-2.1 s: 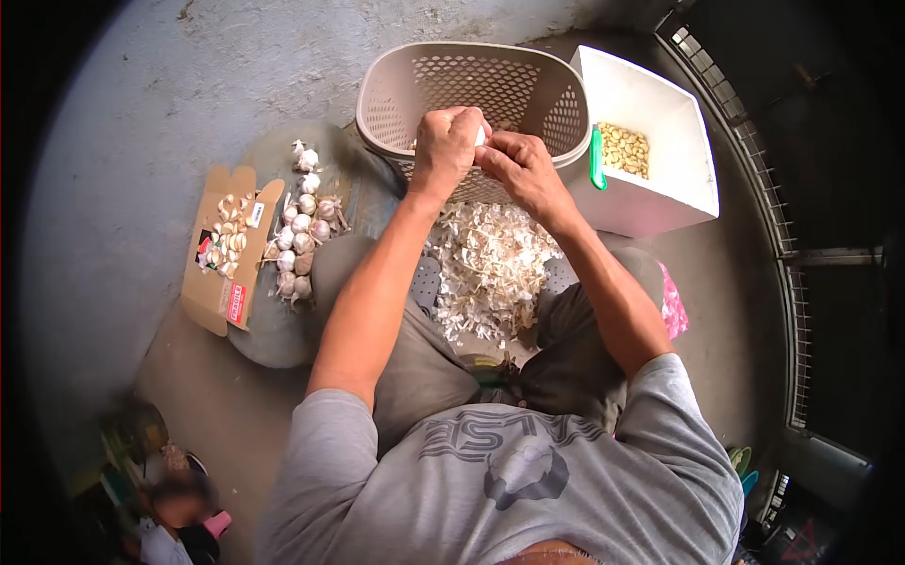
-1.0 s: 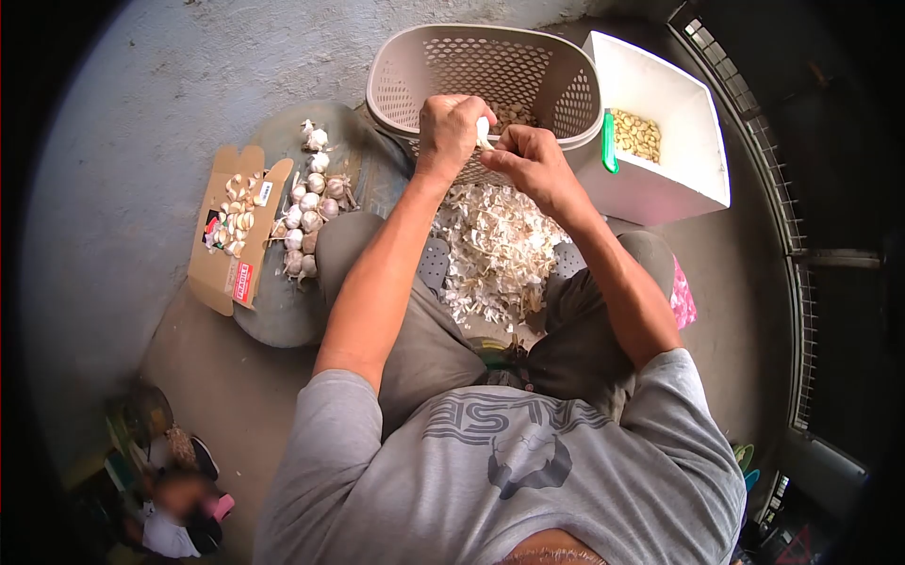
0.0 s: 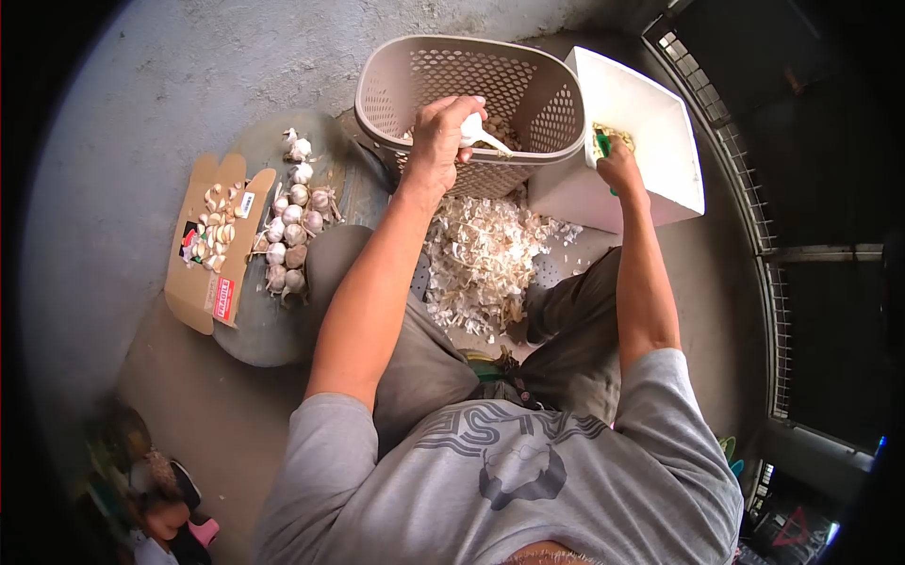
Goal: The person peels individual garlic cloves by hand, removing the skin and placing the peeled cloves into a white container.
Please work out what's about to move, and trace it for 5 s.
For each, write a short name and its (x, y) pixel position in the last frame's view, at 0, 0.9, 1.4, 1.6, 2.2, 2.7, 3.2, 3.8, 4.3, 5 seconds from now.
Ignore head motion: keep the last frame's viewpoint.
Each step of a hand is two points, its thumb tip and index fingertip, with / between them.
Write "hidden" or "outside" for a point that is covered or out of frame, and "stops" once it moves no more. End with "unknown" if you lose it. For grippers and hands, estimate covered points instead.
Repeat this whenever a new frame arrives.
white garlic bulb with stalk: (471, 129) (471, 129) (435, 113) (485, 130) (495, 144) (506, 181) (513, 190) (521, 191) (522, 189) (509, 165)
green utility knife: (604, 147) (491, 151) (522, 245) (568, 173) (539, 157) (524, 235) (537, 251) (557, 220) (538, 215) (555, 193)
left hand: (476, 101)/(482, 117) (471, 112)/(468, 120) (426, 86)/(449, 99) (491, 99)/(494, 104) (485, 103)/(505, 120) (532, 142)/(529, 168) (534, 168)/(531, 174) (534, 169)/(531, 176) (524, 163)/(519, 174) (519, 133)/(517, 140)
right hand: (605, 160)/(608, 138) (543, 190)/(497, 137) (554, 252)/(522, 228) (560, 195)/(561, 171) (519, 176)/(528, 165) (547, 228)/(542, 215) (532, 254)/(530, 236) (574, 242)/(563, 212) (568, 237)/(548, 208) (546, 183)/(541, 178)

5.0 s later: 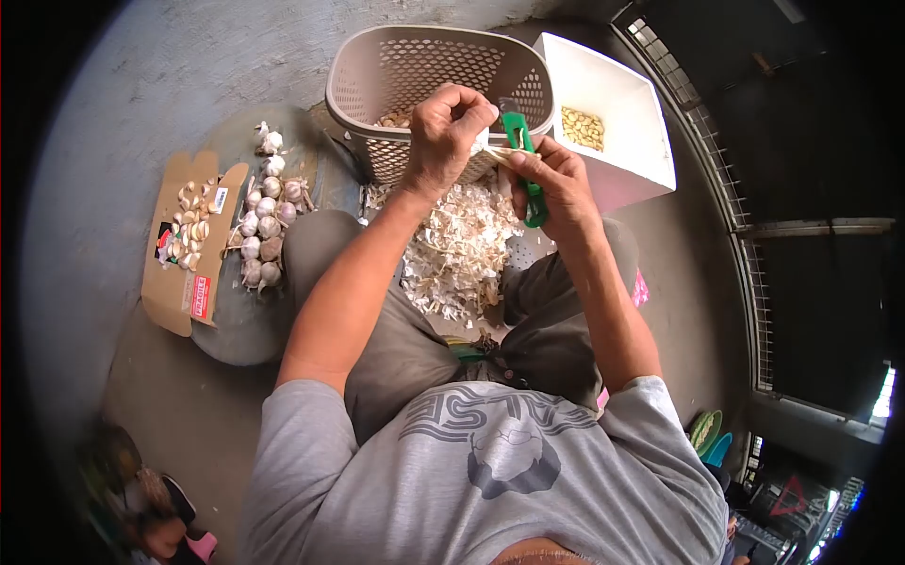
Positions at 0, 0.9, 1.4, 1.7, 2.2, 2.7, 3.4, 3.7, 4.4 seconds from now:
white garlic bulb with stalk: (479, 140) (471, 140) (467, 129) (468, 124) (473, 129) (501, 131) (484, 129) (475, 128) (439, 114)
green utility knife: (526, 165) (575, 137) (561, 130) (563, 134) (569, 130) stops
left hand: (489, 108)/(487, 115) (469, 111)/(477, 117) (457, 105)/(471, 103) (456, 99)/(470, 99) (464, 108)/(477, 104) (494, 115)/(506, 112) (472, 106)/(490, 109) (467, 103)/(485, 109) (430, 95)/(446, 103)
right hand: (517, 155)/(512, 151) (569, 136)/(565, 137) (553, 131)/(559, 127) (554, 125)/(567, 121) (490, 107)/(492, 116) (516, 85)/(513, 103) (517, 87)/(516, 108) (505, 88)/(500, 107) (499, 113)/(499, 123)

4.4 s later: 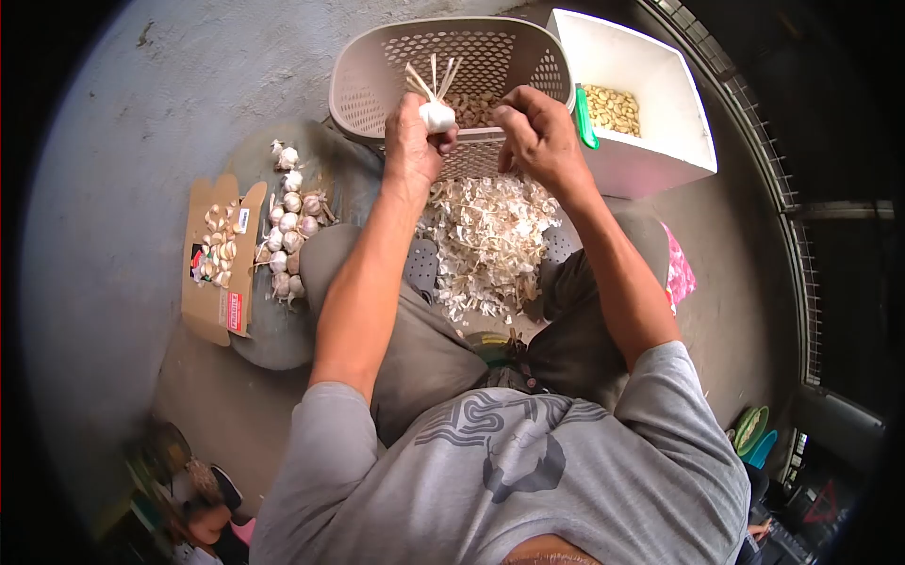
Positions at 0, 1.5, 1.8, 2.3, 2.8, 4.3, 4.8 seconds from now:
white garlic bulb with stalk: (436, 117) (483, 136) (478, 132) (479, 131) (482, 133) (474, 131) (473, 133)
left hand: (421, 98)/(441, 104) (480, 103)/(483, 107) (471, 97)/(476, 102) (477, 91)/(488, 104) (470, 90)/(485, 110) (468, 97)/(475, 106) (456, 101)/(471, 103)

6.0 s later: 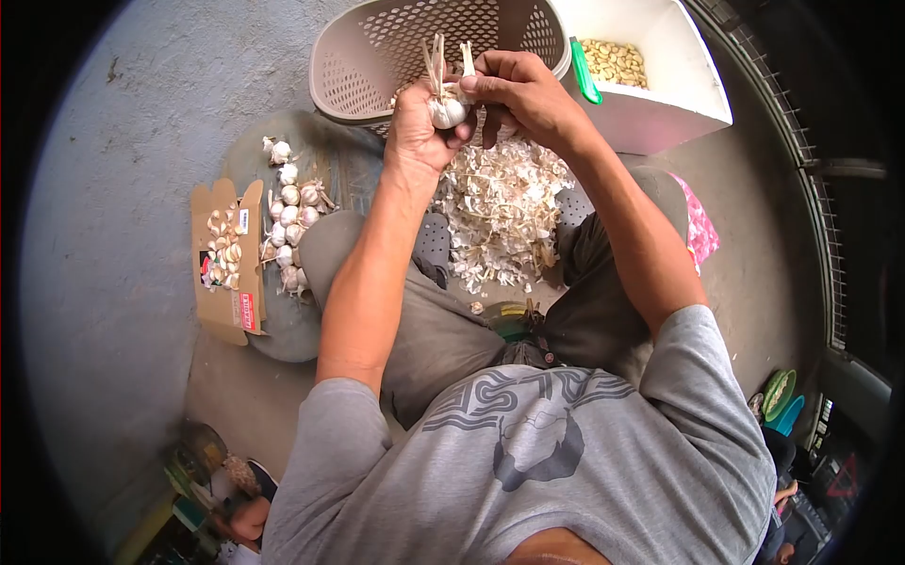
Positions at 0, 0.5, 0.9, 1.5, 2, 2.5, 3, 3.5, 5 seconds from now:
white garlic bulb with stalk: (448, 107) (446, 98) (406, 84) (449, 93) (463, 97) (436, 92) (466, 99) (458, 92) (453, 82)
left hand: (437, 70)/(455, 75) (427, 60)/(451, 74) (383, 61)/(406, 73) (429, 49)/(456, 78) (450, 57)/(470, 85) (410, 56)/(430, 77) (452, 56)/(461, 78) (426, 58)/(459, 78) (425, 64)/(448, 78)
right hand: (460, 77)/(467, 96) (493, 90)/(508, 96) (495, 113)/(503, 115) (466, 100)/(469, 90) (476, 94)/(485, 86) (497, 113)/(489, 107) (470, 84)/(475, 77) (451, 73)/(458, 73) (457, 66)/(455, 73)

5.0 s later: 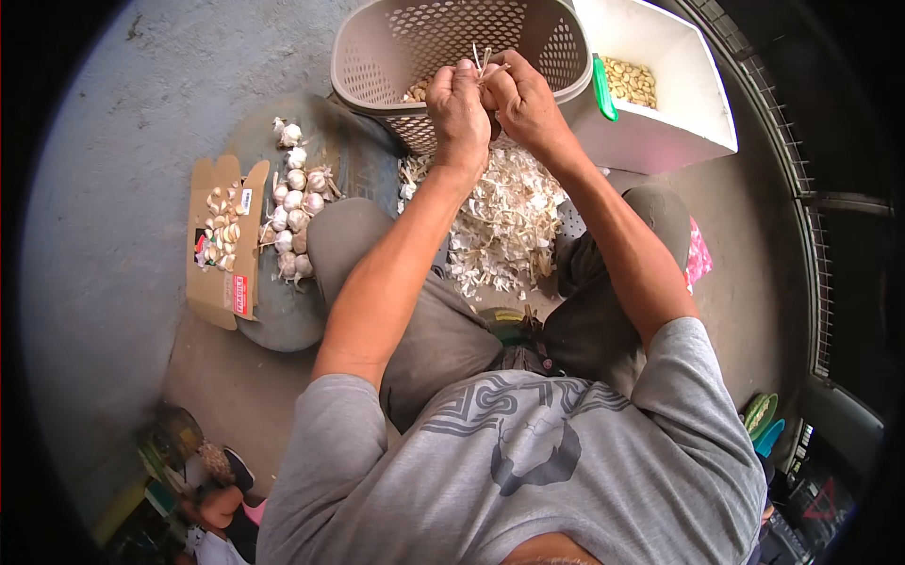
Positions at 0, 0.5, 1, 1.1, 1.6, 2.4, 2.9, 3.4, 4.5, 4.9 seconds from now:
white garlic bulb with stalk: (485, 82) (497, 86) (491, 83) (493, 83) (499, 75) (520, 89) (515, 75) (505, 72) (495, 73) (507, 82)
left hand: (460, 61)/(480, 78) (476, 64)/(493, 72) (469, 62)/(484, 72) (470, 57)/(485, 67) (477, 67)/(475, 73) (497, 90)/(490, 96) (530, 92)/(513, 88) (484, 76)/(489, 82) (472, 76)/(481, 74) (486, 85)/(494, 85)
right hand: (492, 67)/(487, 74) (504, 61)/(503, 75) (501, 56)/(498, 63) (504, 60)/(500, 71) (516, 46)/(498, 72) (519, 60)/(516, 80) (530, 49)/(520, 65) (521, 50)/(503, 66) (515, 77)/(495, 54) (504, 72)/(503, 80)

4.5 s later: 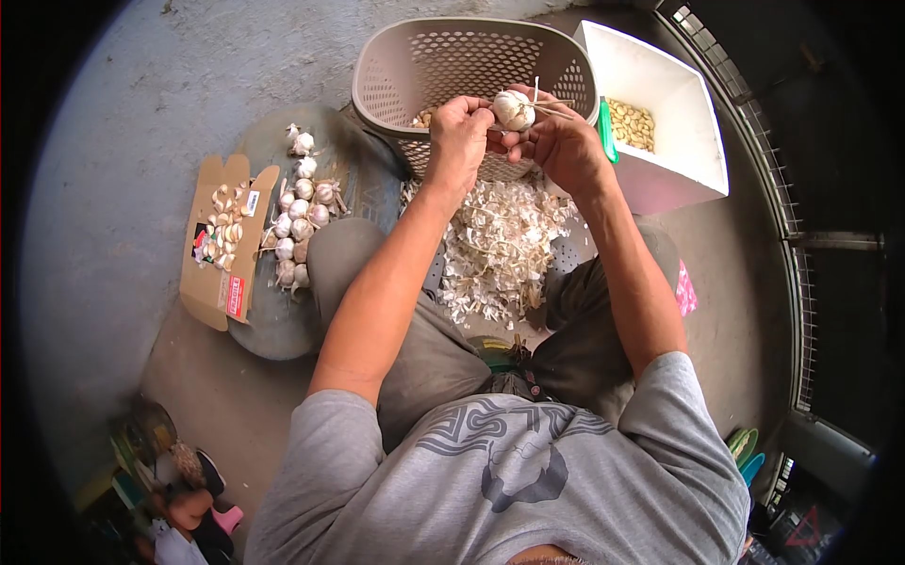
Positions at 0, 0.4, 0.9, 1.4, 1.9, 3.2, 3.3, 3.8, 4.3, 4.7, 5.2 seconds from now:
white garlic bulb with stalk: (513, 110) (522, 120) (535, 113) (534, 119) (525, 118) (480, 133) (480, 134) (526, 116) (558, 144) (546, 141) (554, 129)
single garlic clove: hidden hidden hidden hidden hidden hidden hidden hidden (513, 138) (506, 131) (518, 114)
left hand: (491, 111)/(499, 109) (503, 121)/(510, 121) (521, 126)/(521, 123) (504, 129)/(505, 121) (525, 114)/(523, 113) (480, 129)/(487, 117) (482, 128)/(490, 117) (483, 111)/(504, 118) (508, 111)/(517, 134) (506, 106)/(506, 125) (505, 109)/(509, 119)
right hand: (532, 117)/(515, 92) (523, 111)/(519, 118) (546, 96)/(530, 104) (545, 98)/(529, 127) (532, 112)/(516, 96) (479, 137)/(497, 124) (478, 137)/(496, 123) (540, 92)/(516, 95) (543, 125)/(539, 123) (512, 134)/(515, 132) (528, 112)/(533, 113)

